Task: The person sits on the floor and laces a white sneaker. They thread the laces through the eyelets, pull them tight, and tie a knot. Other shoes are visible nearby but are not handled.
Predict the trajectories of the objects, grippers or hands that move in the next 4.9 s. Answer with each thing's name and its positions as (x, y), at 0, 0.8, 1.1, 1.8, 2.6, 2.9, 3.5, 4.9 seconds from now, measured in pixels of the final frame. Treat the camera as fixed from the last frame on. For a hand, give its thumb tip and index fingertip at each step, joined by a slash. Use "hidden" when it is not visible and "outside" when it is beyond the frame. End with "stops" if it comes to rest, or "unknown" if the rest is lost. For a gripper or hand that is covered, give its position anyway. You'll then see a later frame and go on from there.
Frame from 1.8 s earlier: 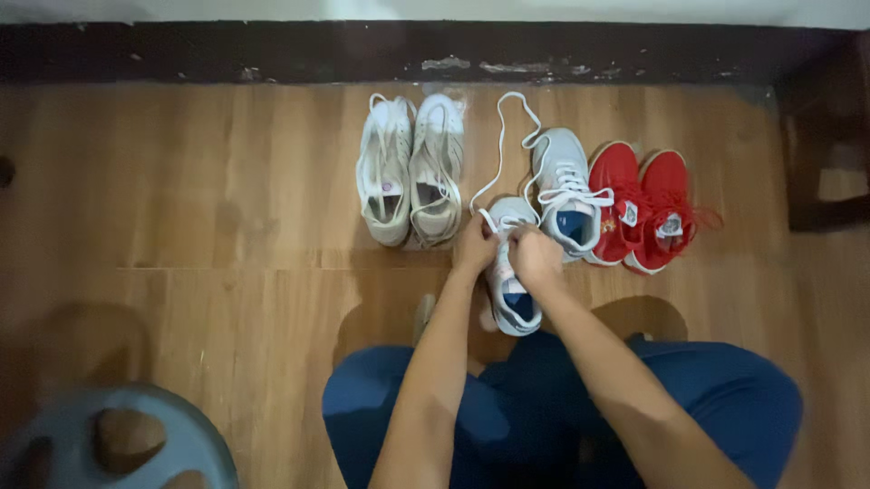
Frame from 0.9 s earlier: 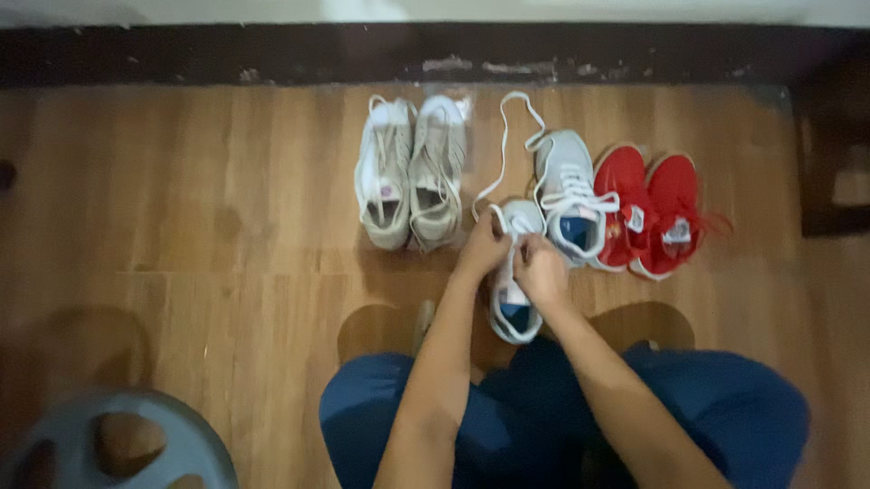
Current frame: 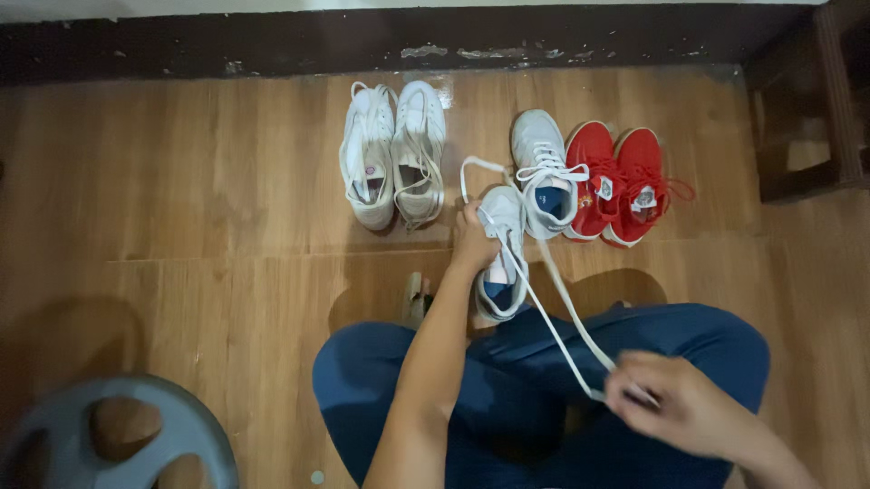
white sneaker with blue insole: (502, 254) (497, 255) (503, 263) (534, 265) (534, 267) (534, 267) (531, 268) (522, 268)
white shoelace: (557, 319) (653, 222) (626, 149) (570, 247) (567, 245) (566, 244) (563, 246) (548, 241)
left hand: (500, 237)/(476, 201) (504, 245)/(499, 240) (518, 257)/(513, 257) (547, 285)/(544, 275) (557, 291)/(556, 285) (559, 290)/(558, 285) (554, 290)/(554, 284) (541, 270)/(539, 267)
right hand: (615, 408)/(618, 406) (696, 345)/(695, 341) (758, 204)/(750, 197) (573, 256)/(571, 249) (571, 252)/(574, 251) (570, 255)/(572, 253) (570, 258)/(566, 256) (547, 259)/(552, 249)

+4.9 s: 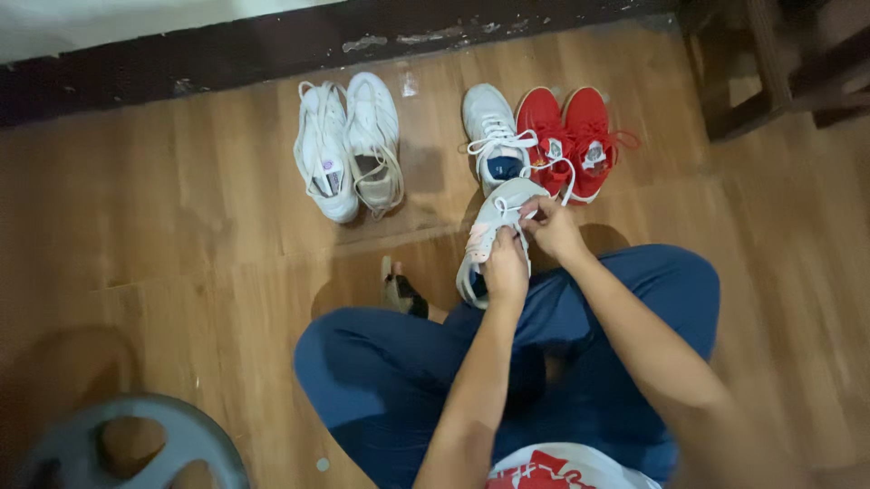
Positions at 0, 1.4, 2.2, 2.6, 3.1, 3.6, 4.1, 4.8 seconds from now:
white sneaker with blue insole: (496, 236) (499, 264) (460, 250) (474, 285) stops
white shoelace: (521, 208) (521, 326) (551, 373) (486, 257) (535, 138) (532, 227) (500, 170) (490, 222)
left hand: (515, 236)/(514, 233) (524, 440)/(523, 434) outside (485, 238)/(477, 231) (518, 270)/(513, 256) (497, 223)/(504, 219) (491, 178)/(491, 162) (478, 170)/(492, 170)
right hand: (522, 225)/(526, 215) (506, 232)/(510, 203) (471, 215)/(469, 190) (490, 246)/(466, 200) (634, 56)/(624, 51) (680, 100)/(676, 83) (492, 191)/(488, 140) (469, 172)/(458, 154)

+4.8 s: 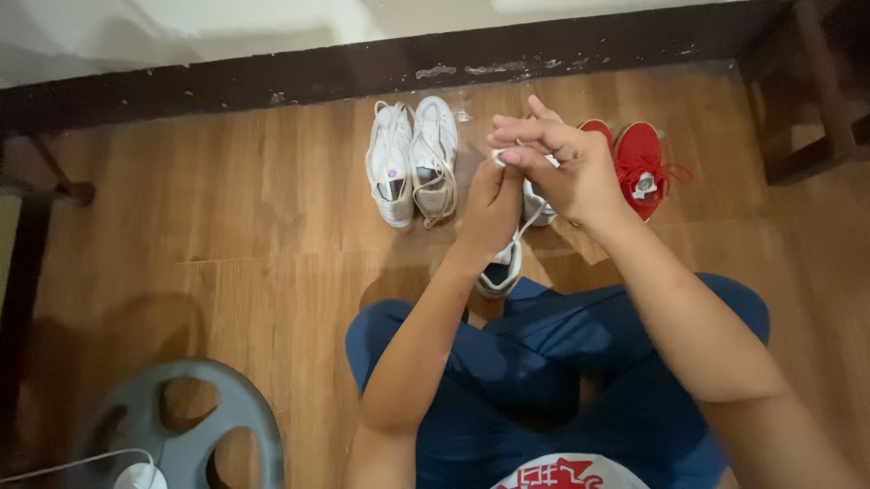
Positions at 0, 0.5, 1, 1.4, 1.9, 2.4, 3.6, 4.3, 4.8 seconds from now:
white shoelace: (523, 204) (525, 203) (530, 194) (533, 138) (482, 179) (499, 203) (560, 143) (564, 195) (508, 167)
left hand: (516, 159)/(531, 163) (501, 231)/(472, 191) (489, 254)/(469, 226) (510, 230)/(481, 188) (490, 101)/(514, 110) (508, 86)/(541, 94) (592, 132)/(612, 138) (569, 215)/(585, 219) (511, 171)/(530, 180)
right hand: (506, 154)/(498, 137) (536, 127)/(554, 110) (614, 132)/(650, 133) (562, 15)/(565, 22) (515, 221)/(513, 198) (523, 205)/(513, 197) (542, 159)/(554, 153) (522, 206)/(523, 187) (491, 210)/(489, 194)

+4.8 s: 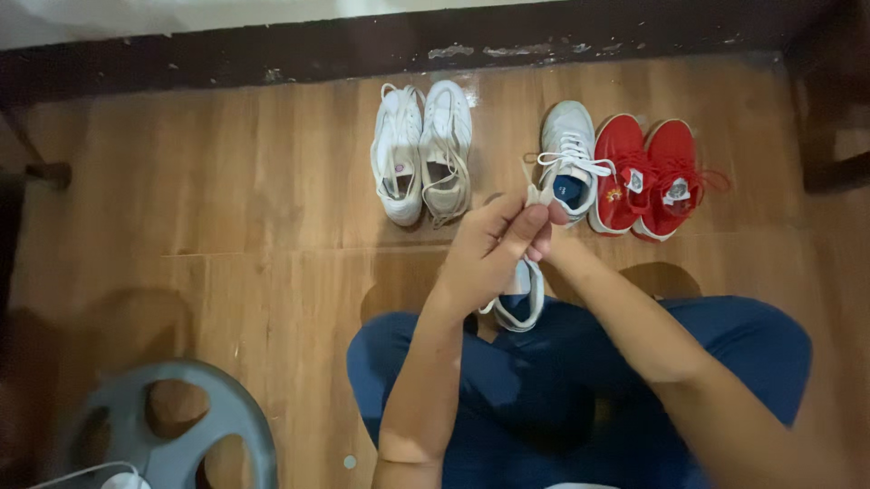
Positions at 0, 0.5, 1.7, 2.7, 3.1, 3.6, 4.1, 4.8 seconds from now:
white sneaker with blue insole: (518, 278) (526, 277) (527, 276) (524, 263) (521, 266) (525, 263) (526, 260) (539, 278)
white shoelace: (537, 201) (546, 203) (515, 202) (522, 234) (513, 240) (525, 240) (542, 249) (595, 201)
left hand: (541, 208)/(560, 217) (549, 213)/(568, 225) (514, 208)/(538, 212) (507, 231)/(505, 226) (512, 224)/(504, 221) (515, 222)/(512, 211) (514, 250)/(519, 222) (587, 232)/(591, 199)
right hand: (500, 221)/(497, 201) (508, 219)/(504, 197) (531, 269)/(531, 267) (535, 251)/(542, 234) (517, 257)/(517, 236) (529, 255)/(527, 237) (536, 283)/(530, 269) (622, 143)/(599, 154)

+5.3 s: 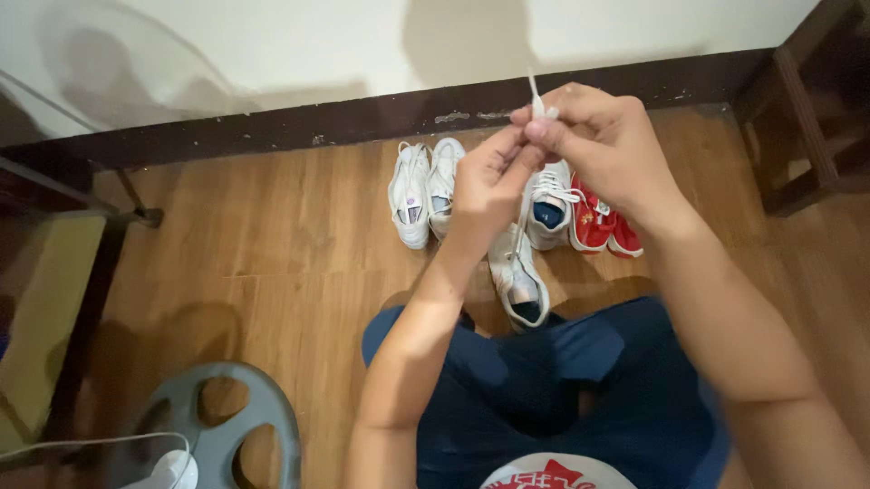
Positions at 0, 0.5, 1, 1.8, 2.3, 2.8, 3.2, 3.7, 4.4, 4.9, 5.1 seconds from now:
white shoelace: (529, 183) (540, 170) (545, 179) (563, 161) (562, 168) (506, 214) (521, 275) (518, 285) (528, 279) (564, 164) (591, 159)
left hand: (541, 143)/(552, 123) (540, 196)/(525, 165) (545, 303)/(543, 268) (577, 194)/(571, 170) (578, 127)/(590, 127) (511, 168)/(526, 170) (510, 264)/(516, 272) (510, 275)/(514, 283) (518, 265)/(519, 266) (589, 118)/(614, 124) (623, 113)/(641, 115)
right hand: (534, 128)/(523, 120) (549, 116)/(542, 114) (541, 113)/(537, 115) (585, 80)/(575, 77) (593, 80)/(572, 79) (535, 253)/(529, 236) (523, 275)/(523, 264) (534, 275)/(533, 272) (535, 272)/(535, 266) (532, 292)/(531, 275) (534, 288)/(529, 271)

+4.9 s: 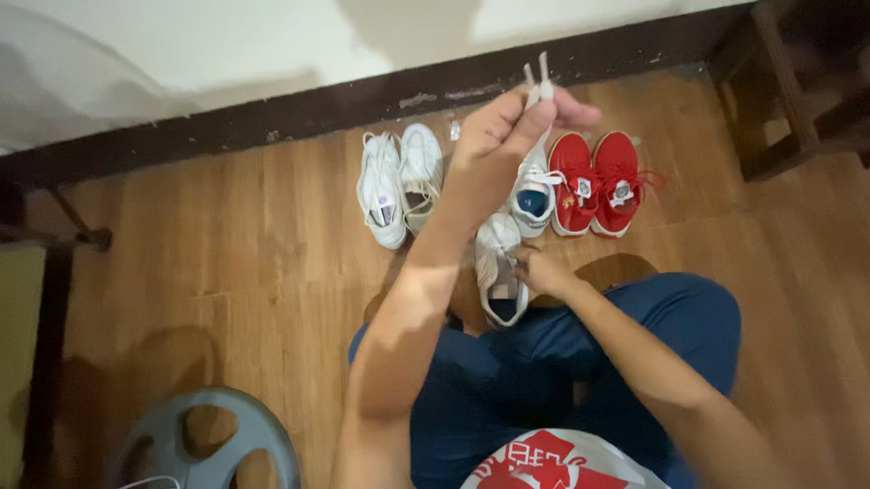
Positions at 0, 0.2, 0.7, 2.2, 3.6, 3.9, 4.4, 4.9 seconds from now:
white sneaker with blue insole: (500, 269) (504, 267) (499, 277) (506, 301) (521, 284) (517, 283) (514, 282) (519, 287)
white shoelace: (529, 156) (557, 152) (531, 176) (511, 169) (498, 246) (497, 253) stops
left hand: (553, 103)/(582, 106) (589, 98)/(612, 96) (562, 98)/(590, 93) (508, 139)/(507, 99) (501, 223)/(508, 222) stops
right hand: (516, 273)/(513, 255) (517, 269)/(512, 252) (493, 241)/(487, 228) (523, 85)/(479, 73) (505, 251)/(499, 242) (512, 241)/(512, 235) (513, 272)/(508, 255) (523, 282)/(514, 272)

